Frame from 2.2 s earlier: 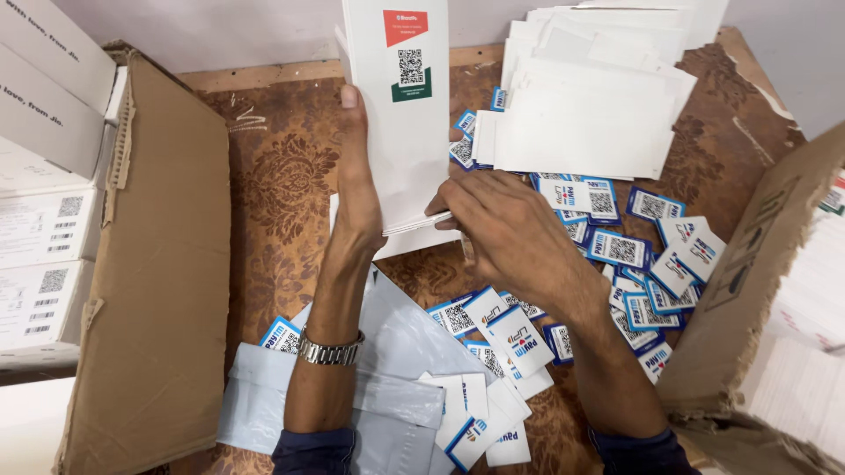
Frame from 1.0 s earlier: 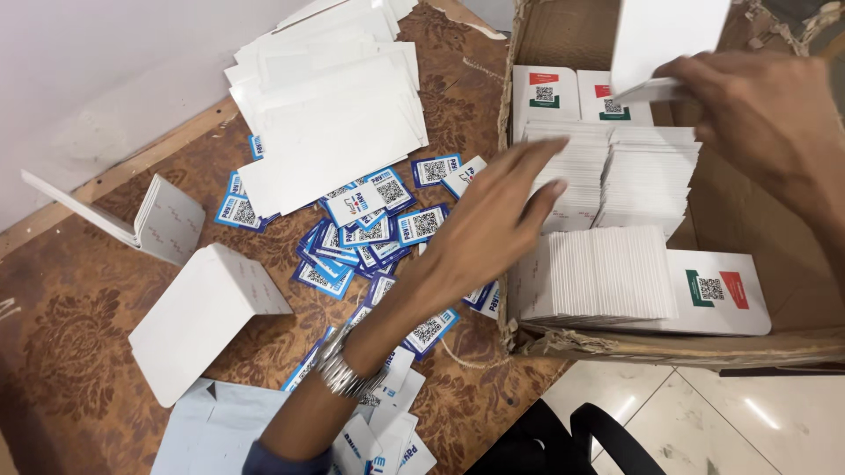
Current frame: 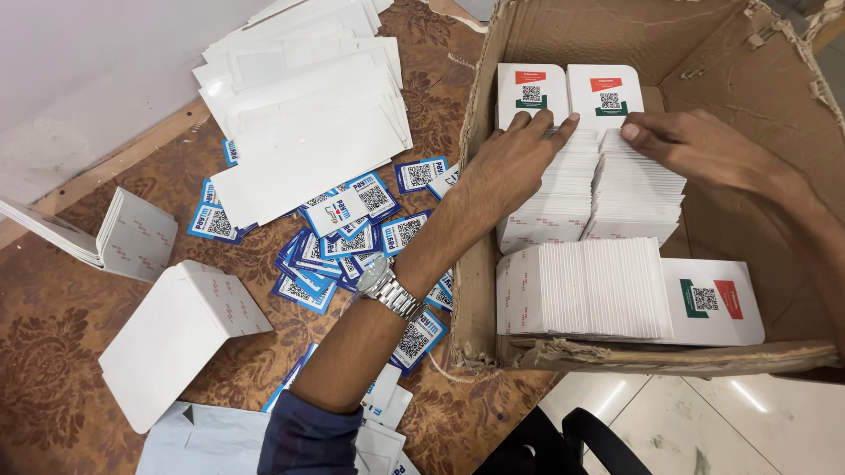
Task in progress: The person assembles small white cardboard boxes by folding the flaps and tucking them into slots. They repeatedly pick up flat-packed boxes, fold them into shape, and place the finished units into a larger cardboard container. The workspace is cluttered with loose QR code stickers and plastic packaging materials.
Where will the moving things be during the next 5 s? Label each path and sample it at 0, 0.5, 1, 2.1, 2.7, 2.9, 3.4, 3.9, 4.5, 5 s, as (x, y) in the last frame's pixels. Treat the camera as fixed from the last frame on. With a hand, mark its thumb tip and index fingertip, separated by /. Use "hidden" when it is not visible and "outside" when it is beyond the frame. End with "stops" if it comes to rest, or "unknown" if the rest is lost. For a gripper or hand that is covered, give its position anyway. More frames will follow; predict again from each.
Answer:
stack of white folded QR stands: (178, 340) (178, 340) (178, 340) (64, 263) (145, 216) (161, 223) (208, 294) (177, 283) (109, 279) (52, 314)
left hand: (525, 157)/(570, 115) (525, 156)/(571, 91) (81, 326)/(28, 275) outside (38, 296)/outside (25, 309)/outside (81, 290)/outside (70, 323)/(141, 250) outside/(88, 247) outside/(24, 264)
right hand: (626, 131)/(630, 141) (628, 124)/(638, 132) (566, 325)/(539, 264) (138, 292)/(146, 239) (173, 284)/(196, 261) (142, 266)/(171, 249) (164, 278)/(166, 247) (80, 254)/(81, 190) (111, 300)/(170, 324) (42, 418)/(86, 372)

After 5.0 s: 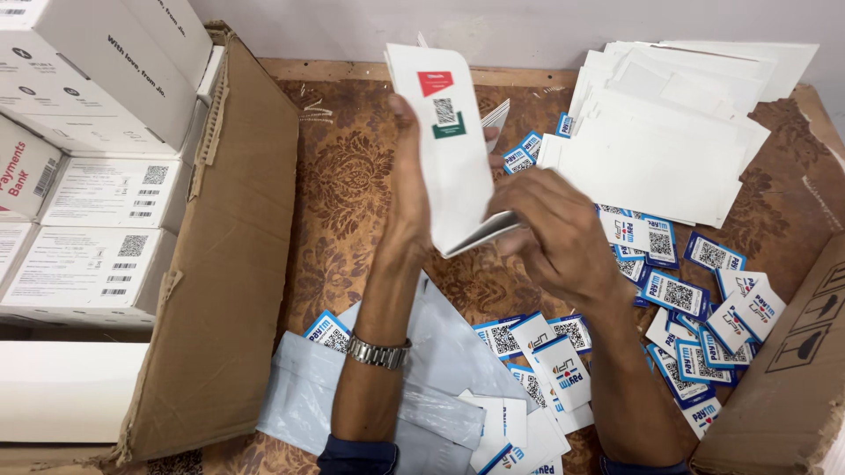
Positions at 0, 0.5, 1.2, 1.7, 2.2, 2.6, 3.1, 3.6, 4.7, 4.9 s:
stack of white folded QR stands: (449, 152) (473, 150) (838, 320) outside outside outside outside outside outside hidden
left hand: (388, 107)/(469, 108) (428, 108)/(506, 110) (673, 259)/(711, 241) outside outside outside outside outside (766, 357)/outside (627, 254)/(707, 233)
right hand: (495, 228)/(500, 215) (514, 249)/(496, 230) (746, 474)/(723, 431) outside outside outside outside outside outside (649, 427)/(648, 362)

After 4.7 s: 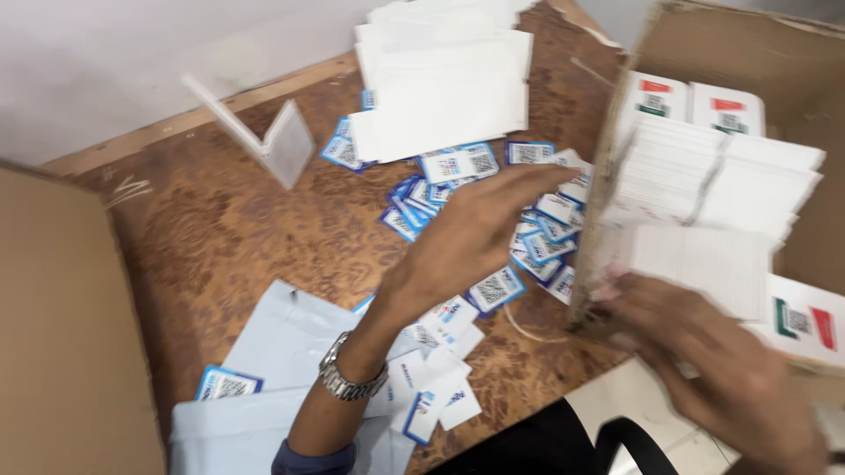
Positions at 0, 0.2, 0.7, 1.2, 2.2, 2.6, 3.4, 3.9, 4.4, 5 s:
stack of white folded QR stands: (264, 139) (264, 139) (264, 139) (299, 174) (310, 127) (321, 118) (356, 181) (365, 197) (351, 169) (333, 146)
left hand: (518, 226)/(574, 175) (379, 199)/(414, 155) (162, 174)/(161, 134) (203, 156)/(199, 155) (251, 162)/(285, 152) (245, 160)/(276, 155) (206, 180)/(191, 157) (234, 169)/(220, 146) (259, 164)/(241, 139) (262, 151)/(322, 143)
right hand: (626, 346)/(609, 297) (462, 326)/(441, 276) (294, 157)/(253, 126) (313, 189)/(285, 174) (308, 148)/(320, 130) (325, 130)/(330, 118) (351, 165)/(348, 153) (361, 205)/(364, 188) (334, 155)/(345, 145) (319, 129)/(327, 70)

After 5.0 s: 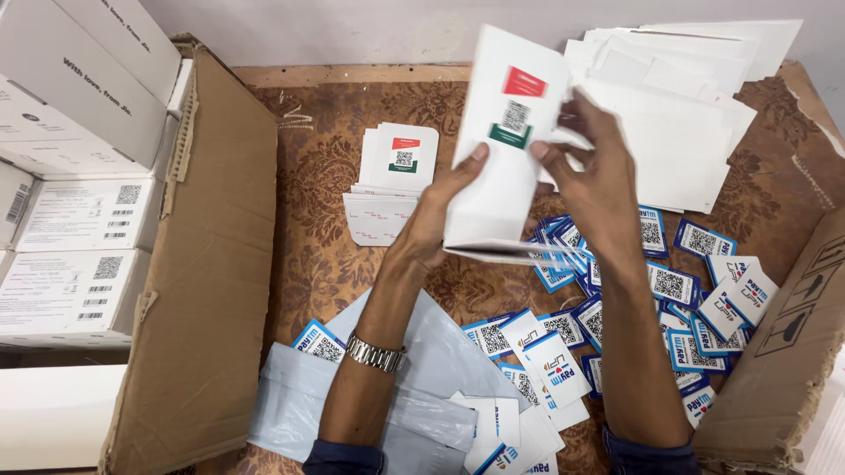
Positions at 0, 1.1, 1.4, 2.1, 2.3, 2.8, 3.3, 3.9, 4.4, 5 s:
stack of white folded QR stands: (506, 148) (462, 127) (560, 162) outside outside outside outside outside outside outside
left hand: (476, 149)/(517, 152) (413, 114)/(491, 111) (495, 147)/(572, 143) (813, 353)/(815, 321) outside outside outside outside (831, 307)/outside outside
right hand: (533, 143)/(572, 84) (518, 246)/(476, 215) (561, 301)/(523, 269) outside outside outside outside outside outside outside

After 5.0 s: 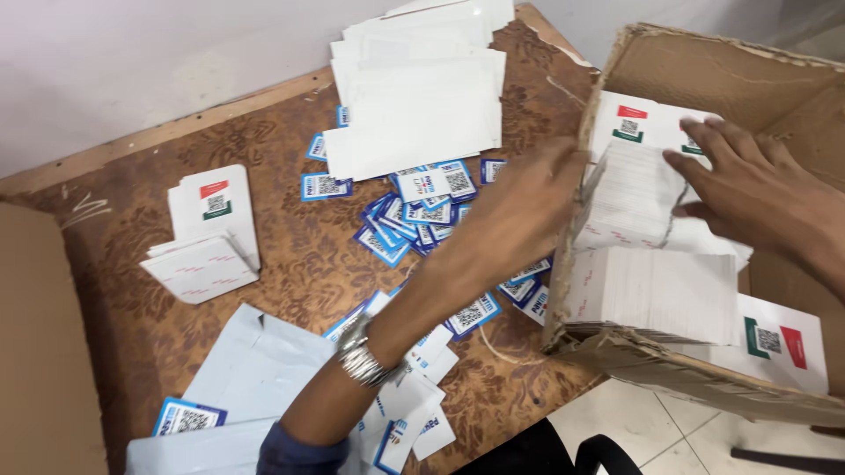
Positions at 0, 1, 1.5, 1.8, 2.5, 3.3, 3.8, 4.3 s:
stack of white folded QR stands: (218, 211) (218, 211) (259, 205) (267, 201) (252, 160) (278, 130) (261, 146) (286, 224)
stack of white folded QR stands: (198, 261) (198, 261) (248, 250) (261, 251) (136, 246) stops
left hand: (562, 211)/(576, 156) (158, 232)/(172, 229) (203, 236)/(208, 224) (224, 254)/(227, 230) (211, 186)/(215, 180) (198, 180)/(216, 167) (240, 182)/(236, 159) (204, 213)/(154, 181)
right hand: (679, 219)/(672, 154) (265, 237)/(228, 207) (288, 215)/(284, 211) (296, 218)/(281, 206) (287, 195)/(273, 180) (299, 147)/(302, 133) (282, 149)/(295, 146) (287, 204)/(301, 210)

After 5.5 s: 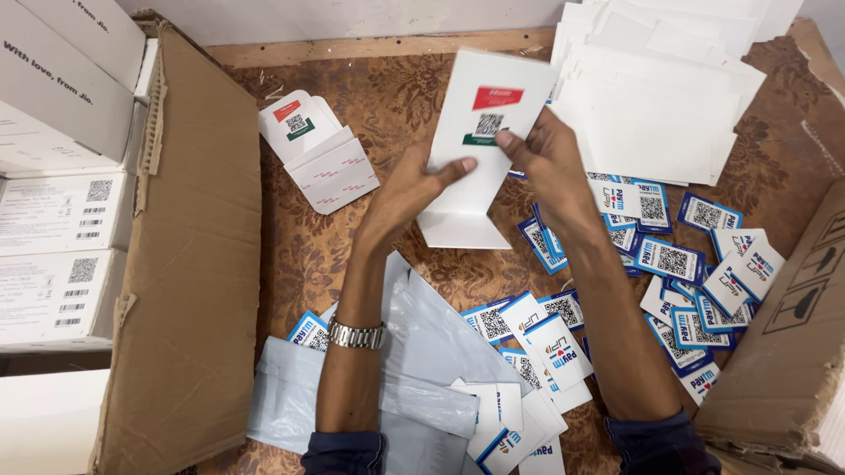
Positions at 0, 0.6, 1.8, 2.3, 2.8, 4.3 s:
stack of white folded QR stands: (478, 148) (525, 127) outside outside outside hidden
left hand: (473, 160)/(462, 144) (492, 122)/(552, 132) outside outside outside (294, 173)/(304, 153)
right hand: (496, 133)/(496, 109) (543, 278)/(550, 222) outside outside outside (545, 377)/(541, 309)

